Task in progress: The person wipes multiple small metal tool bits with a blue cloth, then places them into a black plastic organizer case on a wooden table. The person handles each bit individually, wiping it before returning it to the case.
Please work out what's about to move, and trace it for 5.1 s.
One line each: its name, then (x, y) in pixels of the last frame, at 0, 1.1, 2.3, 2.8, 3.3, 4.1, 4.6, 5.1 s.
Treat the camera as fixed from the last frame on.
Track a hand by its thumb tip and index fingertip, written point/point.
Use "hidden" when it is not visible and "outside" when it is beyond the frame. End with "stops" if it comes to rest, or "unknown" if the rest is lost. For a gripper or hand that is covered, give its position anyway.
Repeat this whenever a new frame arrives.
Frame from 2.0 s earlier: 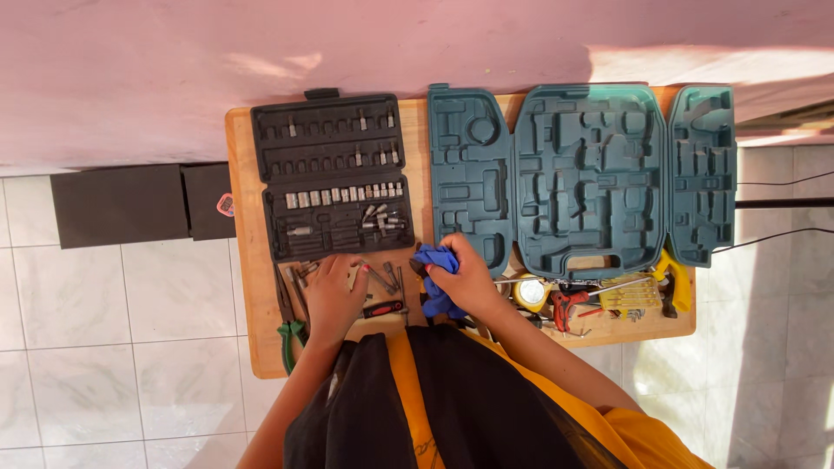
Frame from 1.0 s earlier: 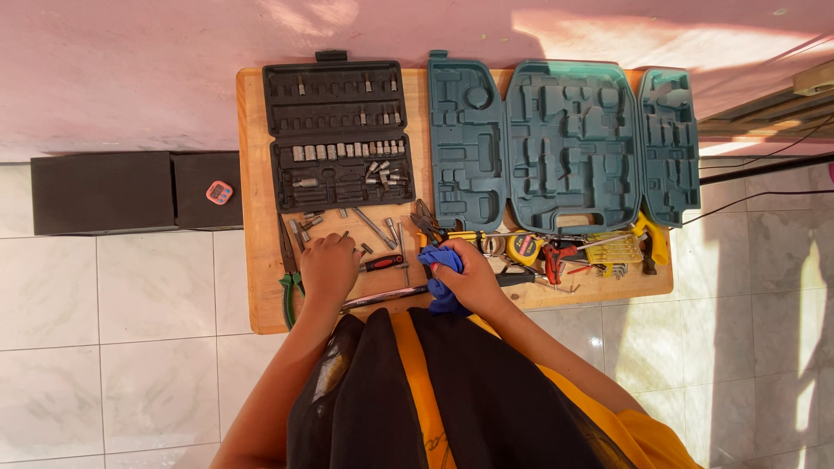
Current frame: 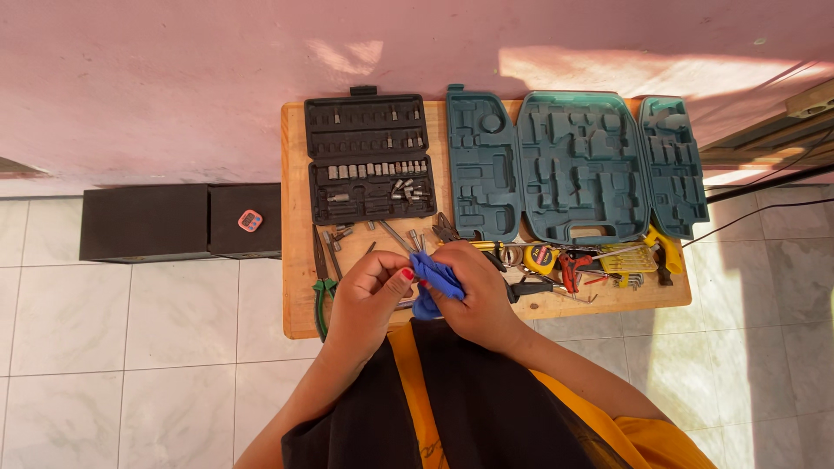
blue cloth: (434, 280) (425, 291) (428, 237) (416, 260) (415, 267) (419, 267) (399, 263) (423, 257)
left hand: (407, 271)/(411, 267) (410, 284)/(414, 270) (381, 264)/(392, 259) (381, 262)/(385, 258) (380, 264)/(381, 259) (391, 267)/(398, 264) (384, 264)/(391, 261) (377, 259)/(387, 256)
right hand: (423, 283)/(428, 262) (421, 303)/(418, 287) (431, 251)/(441, 216) (429, 259)/(439, 207) (426, 241)/(432, 231) (425, 244)/(428, 230) (396, 288)/(398, 259) (428, 265)/(421, 225)

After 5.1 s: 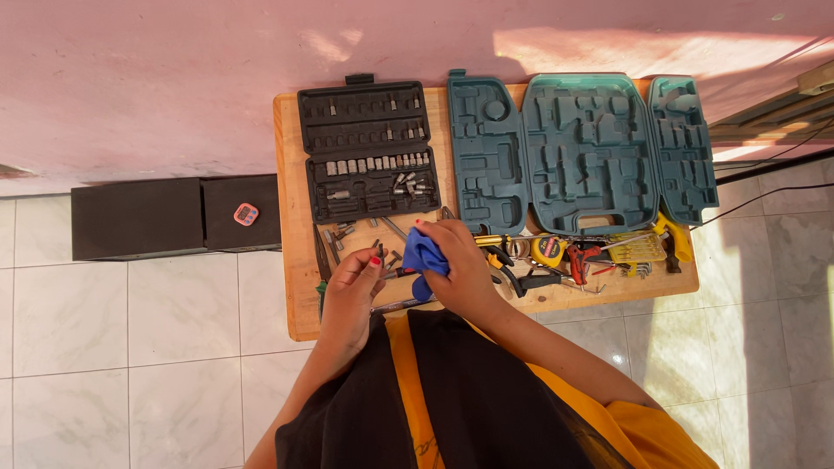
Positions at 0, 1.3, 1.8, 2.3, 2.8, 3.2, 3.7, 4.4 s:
blue cloth: (424, 257) (419, 278) (426, 286) (425, 271) (401, 280) (418, 277) (437, 280) (450, 273)
small metal socket bit: (379, 251) (383, 262) (392, 264) (391, 267) (396, 271) (401, 274) (408, 278) (392, 253)
left hand: (375, 258)/(386, 254) (376, 264)/(387, 257) (385, 267)/(397, 260) (377, 266)/(382, 264) (395, 276)/(396, 273) (403, 279)/(401, 275) (400, 281)/(403, 272) (379, 246)/(385, 247)
right hand: (429, 264)/(420, 224) (423, 283)/(411, 252) (423, 289)/(417, 269) (430, 278)/(419, 246) (411, 292)/(394, 253) (402, 289)/(425, 280) (422, 291)/(420, 267) (435, 261)/(435, 254)

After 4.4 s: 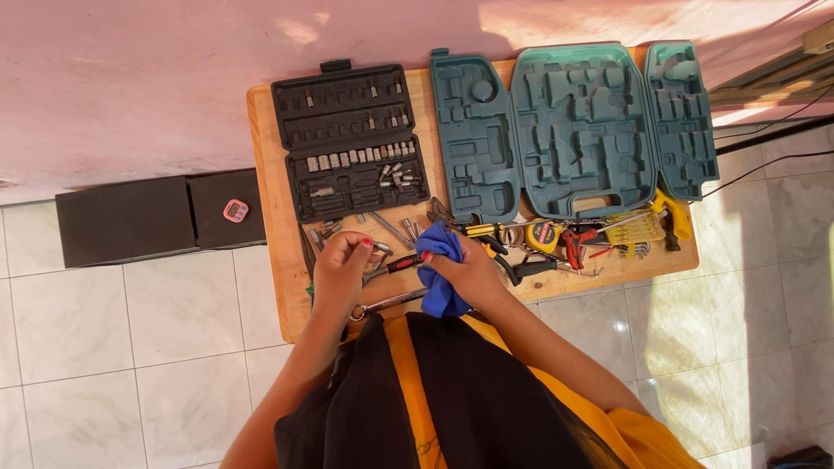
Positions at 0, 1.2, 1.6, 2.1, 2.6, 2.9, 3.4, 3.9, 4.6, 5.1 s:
blue cloth: (440, 266) (449, 258) (439, 263) (444, 261) (427, 264) (418, 284) (428, 276) (413, 313) (440, 261) (433, 296)
small metal socket bit: (380, 248) hidden (364, 253) (366, 249) (399, 271) (396, 276) (391, 286) (382, 279) (386, 297) (393, 304)
left hand: (367, 242)/(373, 242) (355, 254)/(351, 255) (361, 262)/(352, 264) (376, 251)/(371, 251) (391, 282)/(398, 282) (393, 299)/(387, 294) (384, 300)/(384, 288) (372, 289)/(384, 281) (371, 289)/(378, 290) (377, 287)/(387, 290)
right hand: (425, 254)/(425, 247) (448, 247)/(441, 237) (435, 252)/(429, 244) (440, 250)/(436, 236) (425, 266)/(423, 240) (410, 297)/(402, 274) (414, 278)/(411, 256) (397, 328)/(396, 306) (437, 252)/(433, 226) (414, 298)/(409, 277)

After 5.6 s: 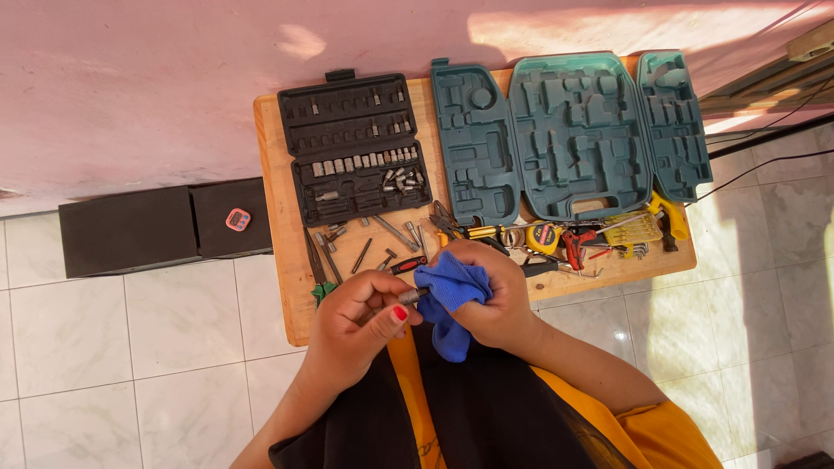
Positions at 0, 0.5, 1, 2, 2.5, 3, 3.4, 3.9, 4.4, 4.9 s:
blue cloth: (451, 294) (457, 297) (455, 299) (422, 298) (426, 293) (453, 270) (421, 289) (451, 292) (469, 245) (434, 217)
small metal socket bit: (412, 296) (421, 299) (420, 304) hidden hidden hidden hidden (409, 276) (358, 223) hidden
left hand: (402, 306)/(406, 293) (420, 316)/(411, 301) (420, 319)/(411, 312) (394, 285)/(410, 295) (400, 288)/(405, 294) (403, 289)/(412, 298) (403, 285)/(411, 294) (408, 277)/(404, 271) (356, 232)/(352, 225) (321, 171)/(319, 166)
right hand: (445, 286)/(435, 272) (444, 289)/(440, 267) (443, 290)/(434, 275) (416, 305)/(412, 273) (417, 306)/(414, 277) (445, 267)/(445, 239) (427, 299)/(411, 272) (415, 289)/(418, 283) (453, 217)/(449, 224) (425, 190)/(423, 198)

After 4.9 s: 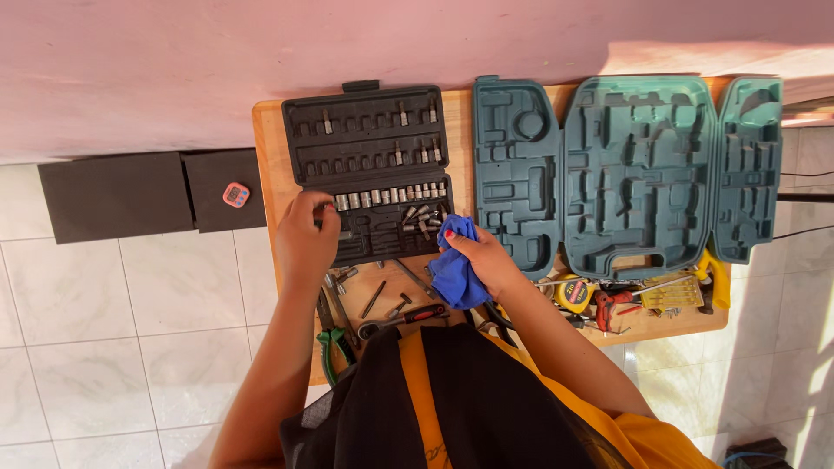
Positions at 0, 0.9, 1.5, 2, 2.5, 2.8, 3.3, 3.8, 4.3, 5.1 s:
blue cloth: (456, 264) (457, 248) (469, 259) (477, 300) (483, 308) (478, 317) (449, 329) (414, 317) (396, 386) (439, 418)
small metal socket bit: hidden hidden hidden hidden hidden hidden hidden (348, 306) (370, 365) hidden
left hand: (327, 210)/(325, 201) (406, 147)/(401, 140) (400, 208)/(393, 200) (375, 297)/(371, 288) (330, 285)/(326, 276) (347, 284)/(339, 276) (351, 293)/(353, 282) (353, 309)/(344, 305) (363, 361)/(370, 362) (412, 357)/(424, 345)
right hand: (450, 233)/(445, 237) (451, 216)/(446, 218) (462, 228)/(460, 230) (463, 276)/(463, 269) (483, 284)/(483, 275) (476, 294)/(476, 286) (433, 313)/(434, 301) (400, 304)/(408, 274) (386, 386)/(379, 364) (445, 416)/(432, 415)

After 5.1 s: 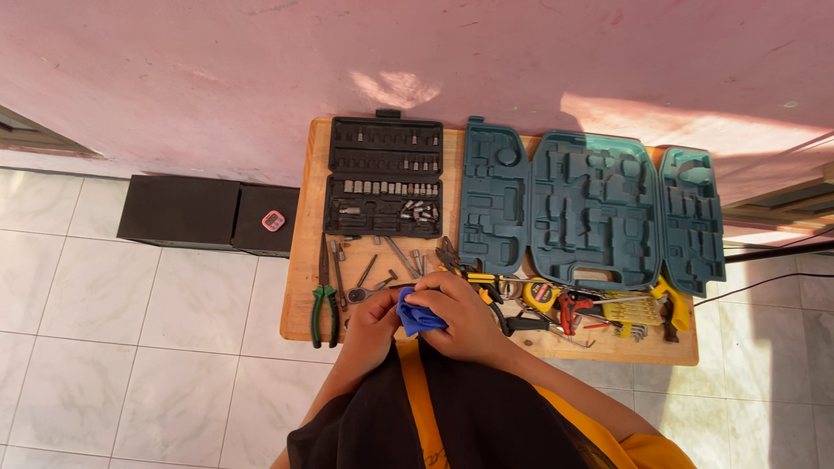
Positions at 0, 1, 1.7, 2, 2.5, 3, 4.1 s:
blue cloth: (417, 313) (481, 301) (473, 326) (484, 290) (489, 306) (470, 302) (451, 305)
left hand: (403, 301)/(415, 297) (446, 300)/(459, 315) (436, 309)/(452, 320) (435, 310)/(454, 325) (440, 318)/(455, 337) (455, 307)/(448, 308) (437, 301)/(440, 297)
right hand: (422, 321)/(412, 299) (488, 306)/(476, 278) (477, 332)/(468, 313) (484, 269)/(481, 250) (488, 282)/(477, 272) (464, 316)/(460, 294) (454, 314)/(451, 298)

